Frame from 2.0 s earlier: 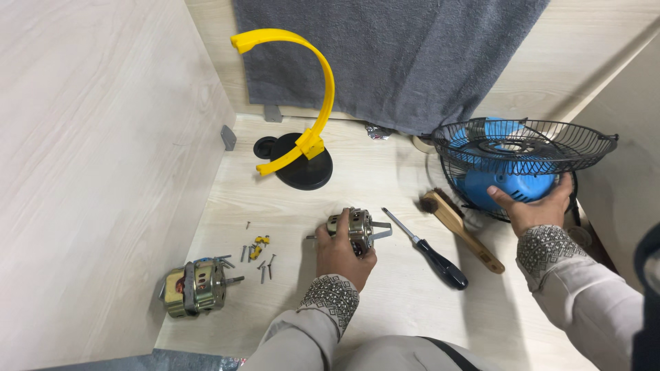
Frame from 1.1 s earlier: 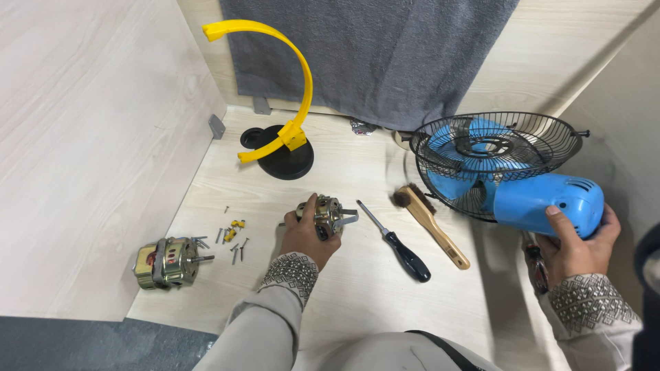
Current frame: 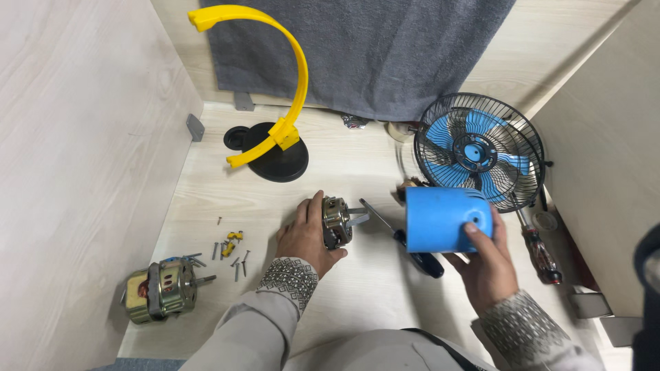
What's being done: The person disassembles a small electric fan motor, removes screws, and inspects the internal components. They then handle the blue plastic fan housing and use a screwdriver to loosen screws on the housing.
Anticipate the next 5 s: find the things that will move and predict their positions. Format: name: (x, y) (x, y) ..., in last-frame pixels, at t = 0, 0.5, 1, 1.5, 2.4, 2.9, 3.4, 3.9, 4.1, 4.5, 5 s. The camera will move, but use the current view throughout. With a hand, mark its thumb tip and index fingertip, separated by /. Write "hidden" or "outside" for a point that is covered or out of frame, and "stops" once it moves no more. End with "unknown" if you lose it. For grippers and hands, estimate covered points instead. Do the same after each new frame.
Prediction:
blue plastic motor housing: (449, 220) (360, 215) (351, 221) (368, 206) (378, 206) (377, 213) (382, 208) (370, 213) stops
metal fan motor with bracket: (333, 222) (321, 224) (314, 227) (317, 217) hidden hidden hidden hidden hidden hidden hidden
left hand: (344, 257)/(319, 190) (340, 260)/(316, 192) (331, 254)/(311, 197) (318, 219)/(333, 194) (327, 206)/(360, 201) (316, 185)/(361, 198) (348, 220)/(361, 217) (356, 222)/(368, 224) (354, 223)/(362, 222) (354, 222)/(358, 217) (342, 216)/(354, 212)
right hand: (473, 228)/(485, 203) (376, 216)/(391, 191) (361, 229)/(388, 197) (376, 227)/(406, 165) (366, 240)/(410, 152) (371, 250)/(396, 157) (374, 242)/(418, 162) (361, 248)/(411, 161) (365, 252)/(404, 160) (363, 241)/(407, 168) (364, 244)/(404, 172)

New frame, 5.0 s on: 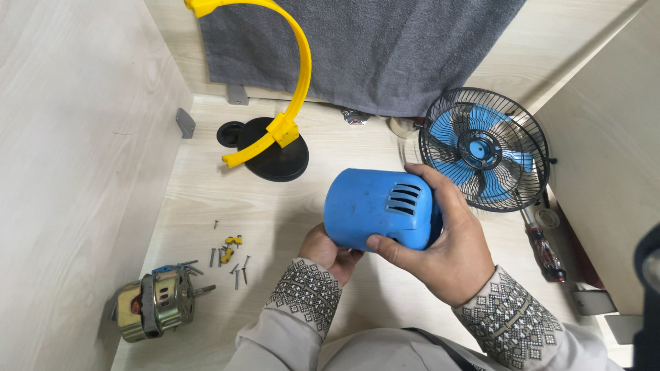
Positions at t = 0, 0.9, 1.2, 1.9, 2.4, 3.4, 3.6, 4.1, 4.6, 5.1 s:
blue plastic motor housing: (381, 210) (380, 226) (357, 203) (363, 212) (386, 173) (412, 201) (411, 213) (432, 219) (437, 213) (438, 212)
left hand: (341, 215)/(353, 209) (396, 259)/(367, 182) (374, 218)/(336, 181) (371, 219)/(345, 192) (390, 184)/(365, 155) (429, 243)/(379, 157) (426, 253)/(378, 153) (458, 259)/(407, 160) (462, 267)/(408, 167) (463, 267)/(407, 167)
right hand: (374, 245)/(414, 167) (403, 182)/(400, 157) (407, 252)/(393, 241) (394, 251)/(389, 265) (407, 233)/(398, 250) (421, 255)/(407, 244) (421, 261)/(415, 243) (454, 223)/(421, 210) (441, 226)/(408, 222) (438, 225)/(405, 226)

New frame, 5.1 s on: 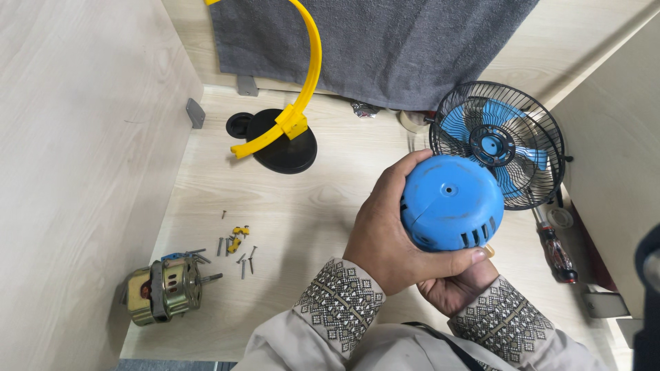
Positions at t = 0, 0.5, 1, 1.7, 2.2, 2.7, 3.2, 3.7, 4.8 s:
blue plastic motor housing: (452, 204) (459, 206) (457, 208) (452, 208) (451, 209) (449, 211) (438, 212) (412, 227) (395, 224)
left hand: (476, 261)/(421, 157) (478, 270)/(430, 155) (473, 270)/(432, 153) (469, 269)/(429, 156) (471, 270)/(430, 151) (469, 273)/(426, 154) (458, 280)/(401, 152) (339, 185)/(389, 205) (338, 194)/(363, 198)
right hand: (449, 219)/(414, 220) (450, 226)/(417, 223) (450, 227)/(421, 228) (449, 227)/(418, 230) (442, 234)/(417, 240) (445, 230)/(419, 238) (438, 231)/(410, 237) (408, 229)/(377, 250) (405, 219)/(392, 228)

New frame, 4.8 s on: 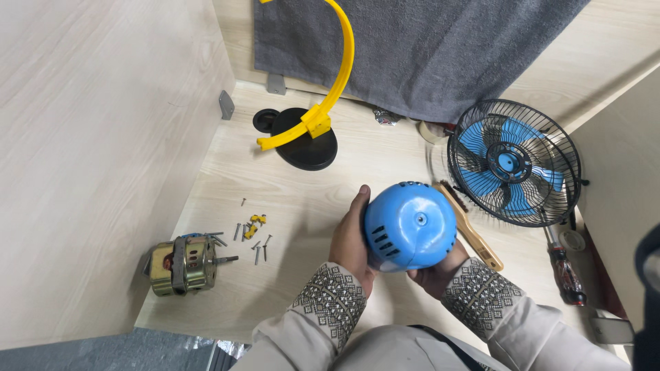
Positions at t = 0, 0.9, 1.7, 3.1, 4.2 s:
blue plastic motor housing: (410, 226) (274, 137) (199, 149) (328, 181) (370, 193)
small dark screw: (266, 247) hidden hidden (375, 237) (386, 169)
left hand: (361, 190)/(383, 198) (219, 122)/(254, 112) (128, 144)/(169, 128) (276, 157)/(308, 150) (317, 163)/(340, 174)
right hand: (420, 223)/(406, 231) (330, 263)/(321, 237) (267, 259)/(249, 253) (384, 237)/(375, 233) (399, 170)/(399, 156)

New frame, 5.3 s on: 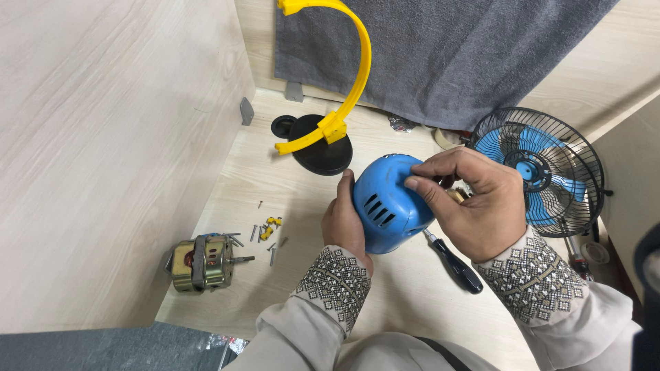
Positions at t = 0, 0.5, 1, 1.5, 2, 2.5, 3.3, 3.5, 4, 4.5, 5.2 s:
right hand: (413, 183)/(419, 175) (414, 184)/(409, 160) (410, 183)/(421, 176) (413, 182)/(406, 171) (405, 188)/(402, 164) (406, 193)/(406, 170) (410, 189)/(415, 185) (410, 197)/(410, 176) (419, 194)/(410, 187) (417, 193)/(413, 185) (422, 195)/(414, 189)

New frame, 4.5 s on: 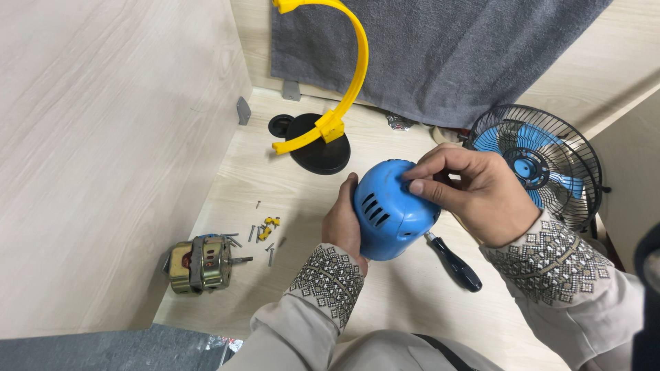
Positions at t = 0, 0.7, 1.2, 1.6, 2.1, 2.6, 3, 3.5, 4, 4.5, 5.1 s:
blue plastic motor housing: (395, 209) (395, 210) (396, 209) (393, 205) (395, 212) (397, 211) (397, 213) (361, 226) (367, 231) (388, 242) (401, 238)
black-handled screwdriver: (438, 245) (438, 245) (438, 245) (438, 245) (438, 245) (438, 245) (438, 245) (440, 244) (443, 232) (440, 239) (439, 244)
small dark screw: (408, 182) (410, 183) (410, 181) (409, 177) (411, 184) (414, 184) (413, 187) (373, 206) (388, 218) (420, 226) (418, 229)
left hand: (349, 176)/(367, 186) (349, 175)/(364, 183) (351, 174)/(368, 186) (348, 168)/(366, 181) (352, 176)/(366, 188) (356, 174)/(369, 187) (357, 174)/(370, 186) (326, 192)/(335, 201) (343, 196)/(332, 215) (408, 242)/(355, 215) (418, 277)/(402, 201)
right hand: (414, 192)/(410, 184) (420, 193)/(411, 187) (411, 189)/(415, 183) (413, 183)/(412, 179) (408, 193)/(417, 189) (415, 197)/(422, 191) (417, 197)/(419, 192) (443, 260)/(454, 242) (441, 248)/(439, 243) (426, 246)/(429, 245) (441, 258)/(431, 251)

